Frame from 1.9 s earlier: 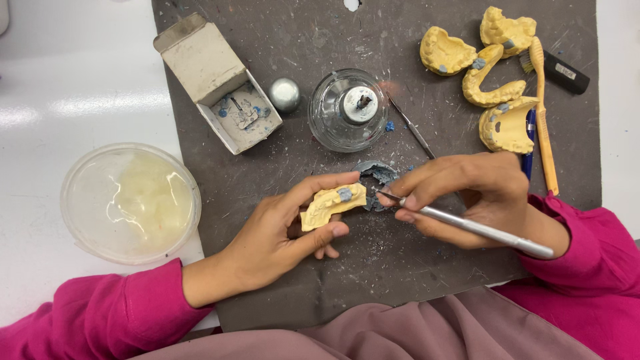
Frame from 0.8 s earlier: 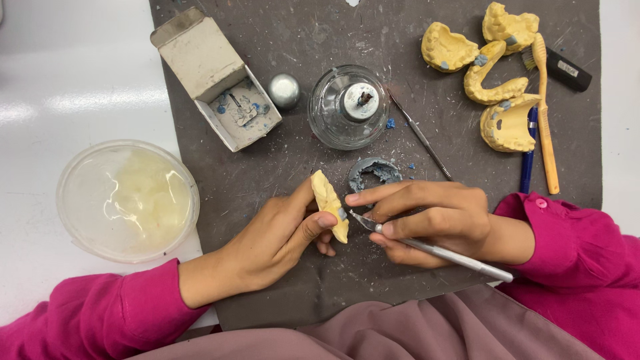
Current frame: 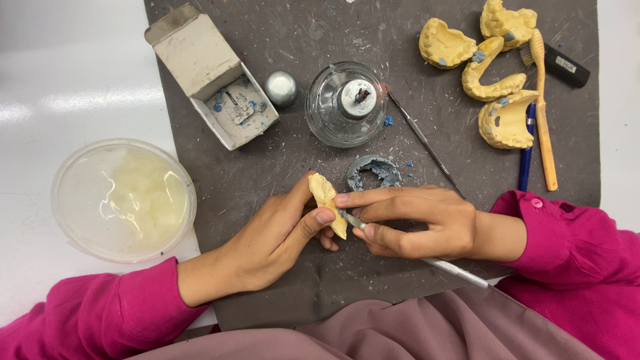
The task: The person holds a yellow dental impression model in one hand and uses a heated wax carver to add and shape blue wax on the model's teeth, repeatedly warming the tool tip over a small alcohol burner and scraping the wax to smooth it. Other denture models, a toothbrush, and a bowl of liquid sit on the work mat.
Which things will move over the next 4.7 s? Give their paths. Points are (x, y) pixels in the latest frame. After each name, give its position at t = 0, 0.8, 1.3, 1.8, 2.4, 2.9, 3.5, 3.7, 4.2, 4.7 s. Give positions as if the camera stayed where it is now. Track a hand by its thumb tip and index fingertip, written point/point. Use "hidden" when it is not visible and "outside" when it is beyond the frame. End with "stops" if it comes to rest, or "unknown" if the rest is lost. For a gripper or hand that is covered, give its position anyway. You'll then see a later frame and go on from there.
left hand: (329, 211)/(332, 208) (330, 208)/(332, 204) (322, 204)/(335, 206) (317, 201)/(335, 207) (315, 201)/(335, 214) (316, 206)/(338, 209) (318, 212)/(339, 207) (321, 214)/(340, 205) (327, 218)/(338, 204) (328, 219)/(336, 203)
right hand: (367, 232)/(373, 232) (368, 229)/(374, 230) (371, 237)/(379, 236) (374, 235)/(361, 222) (368, 238)/(374, 234) (370, 237)/(380, 234) (369, 241)/(379, 236) (368, 238)/(380, 234) stops

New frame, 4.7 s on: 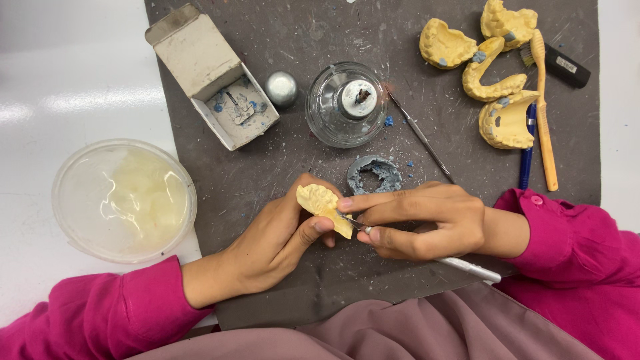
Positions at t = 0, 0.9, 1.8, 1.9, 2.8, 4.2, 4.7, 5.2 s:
yellow partial dental model with blue wax: (324, 208) (322, 204) (340, 206) (340, 205) (340, 203) (340, 204) (340, 204) (335, 196)
silver craft knife: (422, 253) (458, 201) (446, 243) (444, 244) (442, 243) (444, 230) (444, 227) (504, 178)
left hand: (329, 219)/(336, 203) (322, 213)/(344, 197) (327, 207)/(349, 151) (326, 207)/(347, 152) (329, 207)/(349, 151) (327, 201)/(350, 153) (325, 203)/(349, 155) (321, 195)/(344, 146)
right hand: (371, 235)/(376, 232) (391, 219)/(397, 204) (376, 244)/(398, 229) (374, 244)/(398, 232) (373, 239)/(389, 233) (377, 238)/(392, 228) (374, 237)/(392, 229) (430, 159)/(441, 147)

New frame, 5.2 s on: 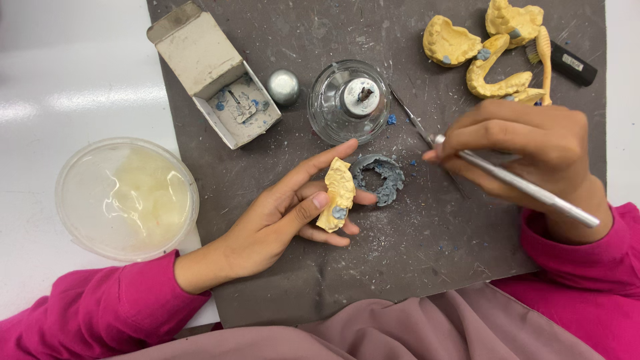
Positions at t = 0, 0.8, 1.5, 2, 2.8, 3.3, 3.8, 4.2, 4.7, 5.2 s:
yellow partial dental model with blue wax: (337, 195) (337, 193) (325, 213) (325, 211) (327, 211) (324, 211) (320, 213) (317, 211) (324, 207) (327, 209)
silver craft knife: (508, 177) (454, 138) stops
double-ended metal wax carver: (421, 131) (433, 132) (494, 124) (483, 120) (505, 97) (493, 85) (493, 87) (494, 86) (488, 84) (496, 140)
left hand: (323, 193)/(347, 145) (330, 214)/(341, 153) (339, 236)/(344, 199) (341, 235)/(343, 197) (345, 236)/(348, 197) (342, 228)/(346, 201) (344, 228)/(341, 204) (343, 228)/(338, 203) (342, 224)/(345, 192) (342, 224)/(341, 189)
right hand: (433, 157)/(444, 146) (429, 156)/(449, 131) (482, 157)/(487, 129) (508, 185)/(501, 112) (546, 91)/(523, 88) (522, 82)/(509, 77) (518, 85)/(507, 82) (521, 83)/(507, 79) (517, 82)/(502, 76) (488, 129)/(515, 112)

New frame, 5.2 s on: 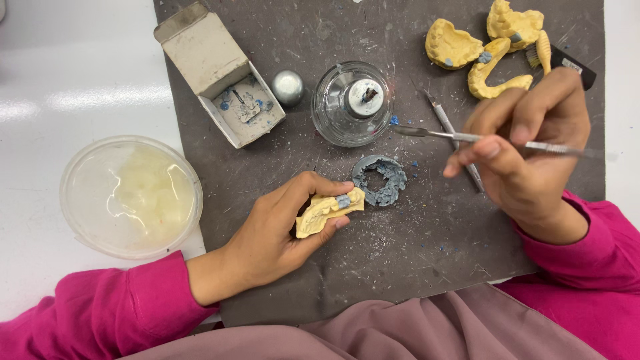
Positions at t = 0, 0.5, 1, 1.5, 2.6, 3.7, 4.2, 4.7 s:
double-ended metal wax carver: (497, 141) (454, 230) (453, 236) (457, 235) (452, 235) (447, 252) (442, 258) (438, 261)
right hand: (488, 131)/(515, 115) (402, 220)/(424, 211) (399, 226)/(424, 221) (403, 224)/(426, 218) (399, 225)/(427, 223) (393, 231)/(424, 231) (387, 235)/(422, 242) (382, 235)/(415, 243)

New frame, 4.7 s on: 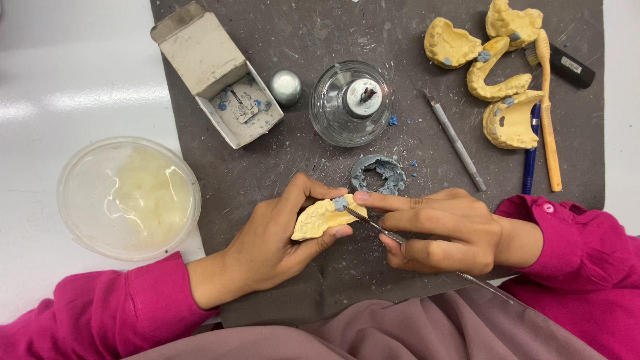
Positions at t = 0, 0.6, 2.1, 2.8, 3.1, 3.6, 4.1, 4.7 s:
yellow partial dental model with blue wax: (326, 216) (326, 218) (328, 220) (324, 211) (325, 208) (325, 207) (323, 202) (322, 196)
double-ended metal wax carver: (438, 260) (444, 265) (429, 256) (432, 248) (435, 245) (431, 239) (426, 234) (424, 226)
left hand: (345, 233)/(335, 192) (343, 235)/(336, 192) (345, 234)/(325, 197) (343, 223)/(334, 188) (341, 221)/(335, 184) (338, 218)/(335, 183) (336, 216)/(331, 181) (335, 209)/(329, 175)
right hand: (382, 234)/(415, 242) (383, 233)/(411, 242) (387, 229)/(416, 239) (389, 228)/(417, 236) (391, 226)/(418, 232) (390, 222)/(414, 226) (386, 217)/(410, 223) (383, 206)/(407, 212)

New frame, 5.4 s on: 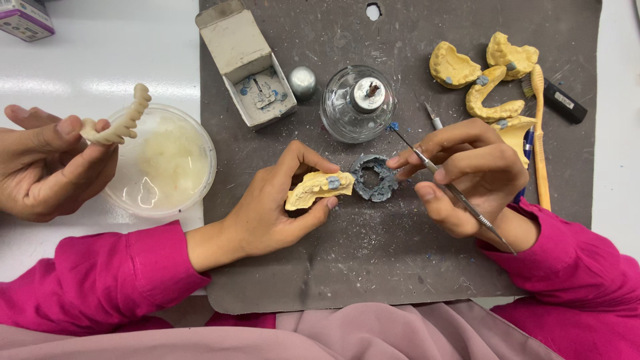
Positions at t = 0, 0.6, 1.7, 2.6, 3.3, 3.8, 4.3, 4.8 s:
yellow partial dental model with blue wax: (319, 188) (319, 182) (304, 188) (309, 180) (316, 174) (312, 189) (313, 198) (314, 200)
double-ended metal wax carver: (452, 189) (457, 160) (420, 149) (423, 149) (439, 177) (449, 212) (410, 237) (409, 233)
left hand: (333, 203)/(327, 169) (334, 198)/(326, 164) (319, 200)/(309, 166) (323, 194)/(312, 158) (330, 189)/(324, 155) (326, 203)/(320, 170) (325, 216)/(321, 183) (329, 218)/(323, 183)
right hand: (424, 180)/(448, 165) (436, 143)/(472, 135) (400, 139)/(430, 132) (405, 138)/(434, 134) (415, 159)/(438, 157) (407, 181)/(431, 192) (384, 204)/(412, 223) (385, 202)/(412, 221)

